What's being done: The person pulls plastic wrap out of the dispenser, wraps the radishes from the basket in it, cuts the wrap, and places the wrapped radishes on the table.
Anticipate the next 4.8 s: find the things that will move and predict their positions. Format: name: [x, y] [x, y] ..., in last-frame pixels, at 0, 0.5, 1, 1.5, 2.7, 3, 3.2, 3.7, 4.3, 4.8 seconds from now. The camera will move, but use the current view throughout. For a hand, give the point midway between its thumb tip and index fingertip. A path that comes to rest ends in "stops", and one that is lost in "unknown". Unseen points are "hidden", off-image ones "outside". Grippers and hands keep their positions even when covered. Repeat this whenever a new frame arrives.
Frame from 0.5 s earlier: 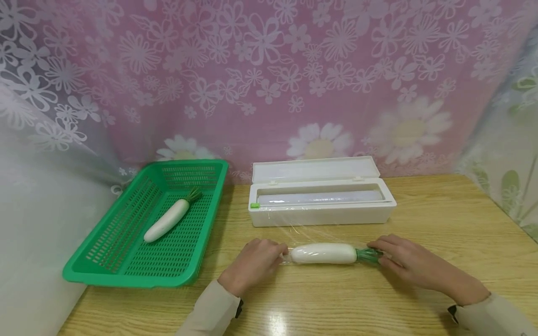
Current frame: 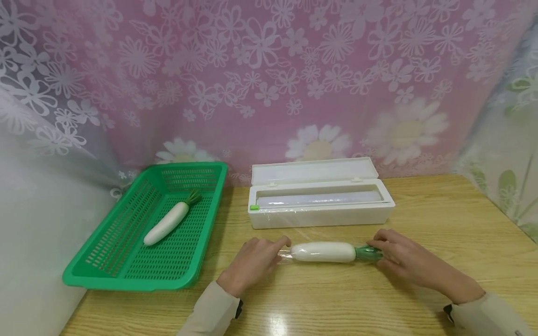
white radish with green top: [330, 252] [327, 250] [327, 249] [325, 244] [324, 235] stops
clear plastic wrap sheet: [319, 233] [319, 231] [320, 230] [318, 227] [318, 222] stops
left hand: [291, 252] [292, 253] [287, 246] [288, 242] [289, 230] [288, 232] [287, 236] [286, 234] [268, 208] [267, 204]
right hand: [376, 252] [373, 251] [375, 246] [369, 241] [365, 228] [368, 230] [368, 230] [365, 229] [344, 213] [307, 204]

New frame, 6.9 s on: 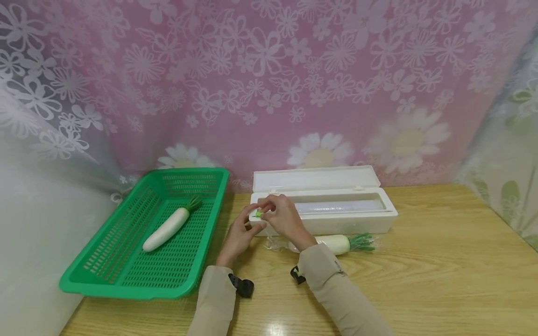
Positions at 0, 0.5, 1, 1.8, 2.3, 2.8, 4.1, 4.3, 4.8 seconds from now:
green slide cutter: [259, 214] [261, 213] [308, 211] [355, 210] [375, 209] [386, 208] stops
right hand: [265, 211] [270, 211] [314, 209] [362, 208] [378, 207] [394, 209] [379, 214] stops

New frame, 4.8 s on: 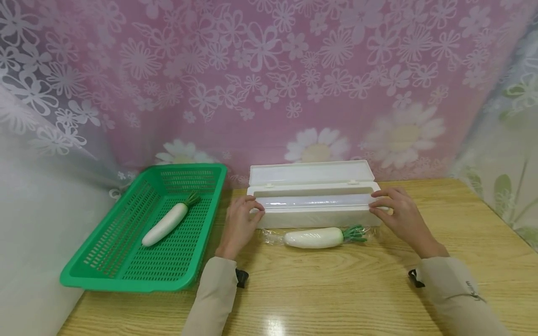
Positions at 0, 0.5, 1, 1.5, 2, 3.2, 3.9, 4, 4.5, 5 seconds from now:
clear plastic wrap sheet: [317, 223] [317, 223] [317, 223] [317, 224] [318, 226] [318, 226] [318, 228] [318, 229] [319, 234] [318, 237]
left hand: [270, 212] [269, 213] [269, 214] [269, 215] [268, 213] [268, 213] [270, 219] [270, 220] [269, 228] [270, 241]
right hand: [375, 209] [378, 209] [374, 208] [375, 208] [375, 206] [372, 211] [376, 216] [377, 217] [379, 225] [379, 237]

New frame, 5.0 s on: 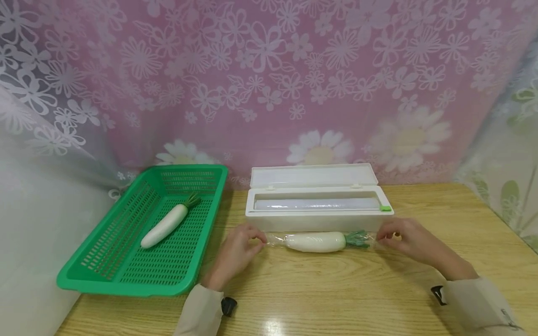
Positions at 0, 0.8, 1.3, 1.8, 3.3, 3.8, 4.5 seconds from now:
left hand: [271, 245] [274, 248] [272, 239] [284, 231] [289, 242] [286, 243] [283, 238]
right hand: [382, 242] [376, 249] [383, 238] [373, 237] [377, 245] [376, 252] [374, 243]

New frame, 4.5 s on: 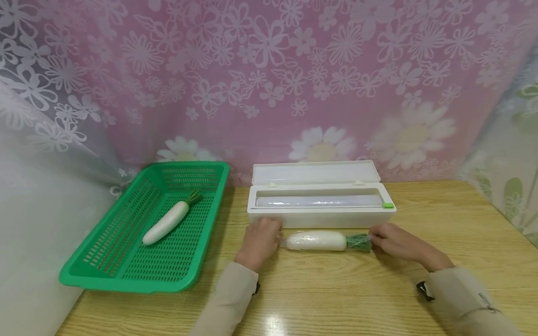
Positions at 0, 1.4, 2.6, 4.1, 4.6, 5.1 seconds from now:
white radish with green top: [324, 241] [340, 240] [403, 235] [414, 234] [427, 229] [426, 230]
clear plastic wrap sheet: [322, 241] [338, 241] [400, 237] [416, 237] [431, 235] [429, 235]
left hand: [285, 236] [315, 243] [381, 254] [440, 266] [414, 266] [361, 251]

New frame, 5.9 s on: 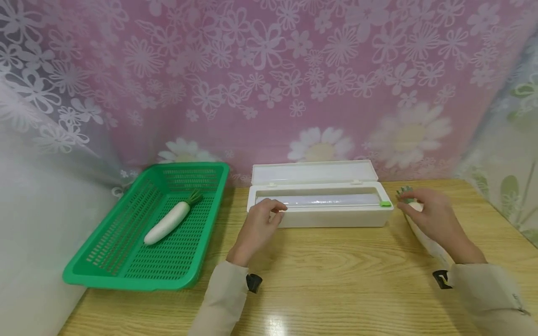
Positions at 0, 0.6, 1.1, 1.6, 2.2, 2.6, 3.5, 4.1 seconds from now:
clear plastic wrap sheet: hidden [319, 202] [319, 201] [319, 200] [318, 196] [319, 194] [319, 189] [319, 184]
left hand: [291, 212] [276, 204] [273, 204] [271, 200] [272, 196] [272, 191] [271, 178] [268, 169]
right hand: [402, 203] [376, 207] [375, 202] [376, 198] [373, 194] [373, 188] [380, 176] [383, 165]

